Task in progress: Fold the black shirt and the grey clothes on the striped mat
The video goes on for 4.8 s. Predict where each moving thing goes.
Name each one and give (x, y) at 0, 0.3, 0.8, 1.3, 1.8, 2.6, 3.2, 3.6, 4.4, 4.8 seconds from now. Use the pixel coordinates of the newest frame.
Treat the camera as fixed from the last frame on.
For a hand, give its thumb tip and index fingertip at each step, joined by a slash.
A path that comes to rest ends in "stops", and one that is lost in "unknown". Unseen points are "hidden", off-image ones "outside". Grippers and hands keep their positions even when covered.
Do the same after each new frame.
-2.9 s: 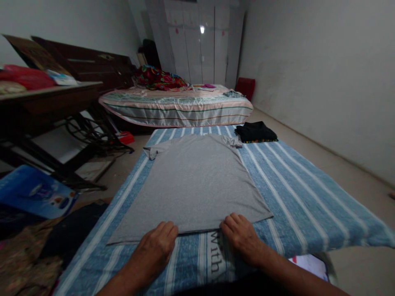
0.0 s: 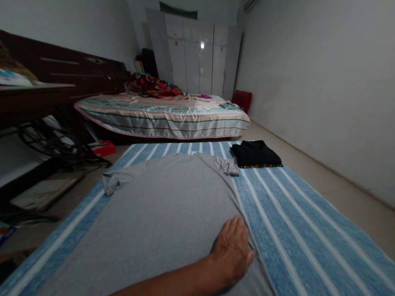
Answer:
grey T-shirt: (173, 222) (173, 222) (170, 213) (168, 216) (165, 216) (168, 213) stops
left hand: (257, 253)/(250, 227) (254, 266)/(251, 229) (247, 246)/(251, 232) (251, 248)/(254, 236) (265, 272)/(257, 243) (257, 265)/(258, 255) unknown

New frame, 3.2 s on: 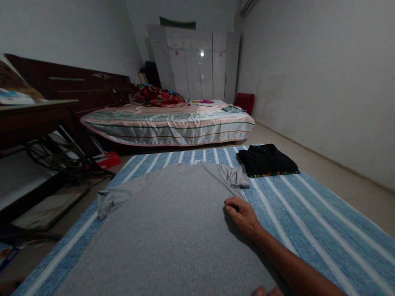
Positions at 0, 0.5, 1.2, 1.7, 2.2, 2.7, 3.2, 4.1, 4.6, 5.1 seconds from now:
grey T-shirt: (173, 230) (173, 230) (173, 230) (173, 230) (170, 229) (169, 226) (158, 241) (158, 241) (158, 241) (164, 236)
right hand: (229, 208)/(225, 210) (229, 208)/(225, 211) (228, 211)/(224, 213) (229, 172)/(228, 174) (225, 168)/(226, 169) (226, 165)/(226, 166) (231, 168)/(231, 170) (214, 181)/(214, 183) (203, 180)/(202, 175) (165, 194)/(175, 182)

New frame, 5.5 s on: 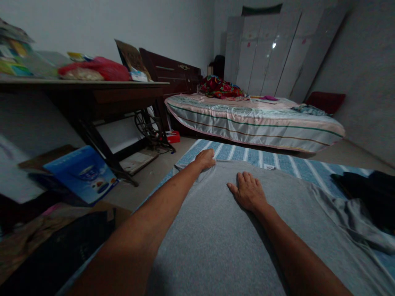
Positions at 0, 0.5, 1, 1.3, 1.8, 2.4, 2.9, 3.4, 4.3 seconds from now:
left hand: (213, 162)/(213, 156) (214, 160)/(216, 158) (229, 170)/(230, 167) (235, 168)/(235, 164) (239, 163)/(239, 165) (219, 260)/(221, 235) outside outside outside
right hand: (229, 184)/(238, 174) (229, 184)/(238, 174) (229, 182)/(237, 176) (230, 182)/(237, 175) (230, 181)/(238, 174) (242, 201)/(249, 187) outside unknown

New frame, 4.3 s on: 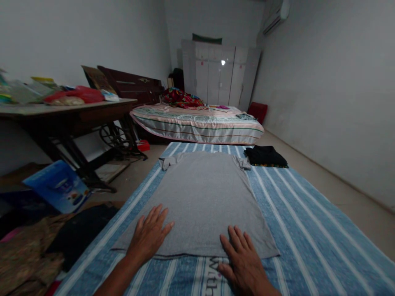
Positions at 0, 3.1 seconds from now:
left hand: (168, 225)/(166, 212) (227, 239)/(232, 228)
right hand: (219, 268)/(220, 238) (241, 200)/(242, 192)

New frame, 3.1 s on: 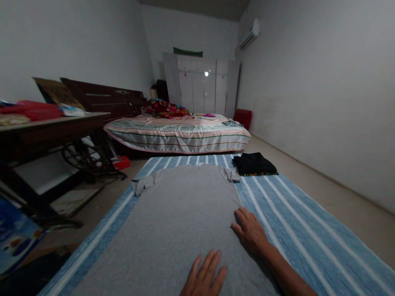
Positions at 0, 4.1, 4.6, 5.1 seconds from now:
grey T-shirt: (182, 220) (184, 211) (183, 211) (181, 212)
left hand: (218, 290)/(225, 271) (196, 162)/(196, 163) unknown

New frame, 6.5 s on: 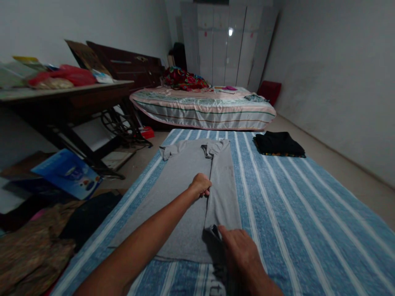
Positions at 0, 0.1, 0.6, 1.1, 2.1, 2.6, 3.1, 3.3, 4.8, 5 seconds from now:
left hand: (213, 186)/(212, 187) (213, 186)/(212, 188) (214, 193)/(211, 196) (215, 207)/(209, 207) (209, 216)/(211, 212) (221, 193)/(218, 181) (218, 198)/(217, 182) (217, 201)/(216, 185) (230, 137)/(227, 136) (229, 136)/(227, 135)
right hand: (229, 243)/(218, 230) (227, 247)/(215, 238) (229, 255)/(219, 253) (228, 261)/(221, 266) (220, 234)/(221, 213) (217, 232)/(219, 213) (215, 158)/(218, 153) stops

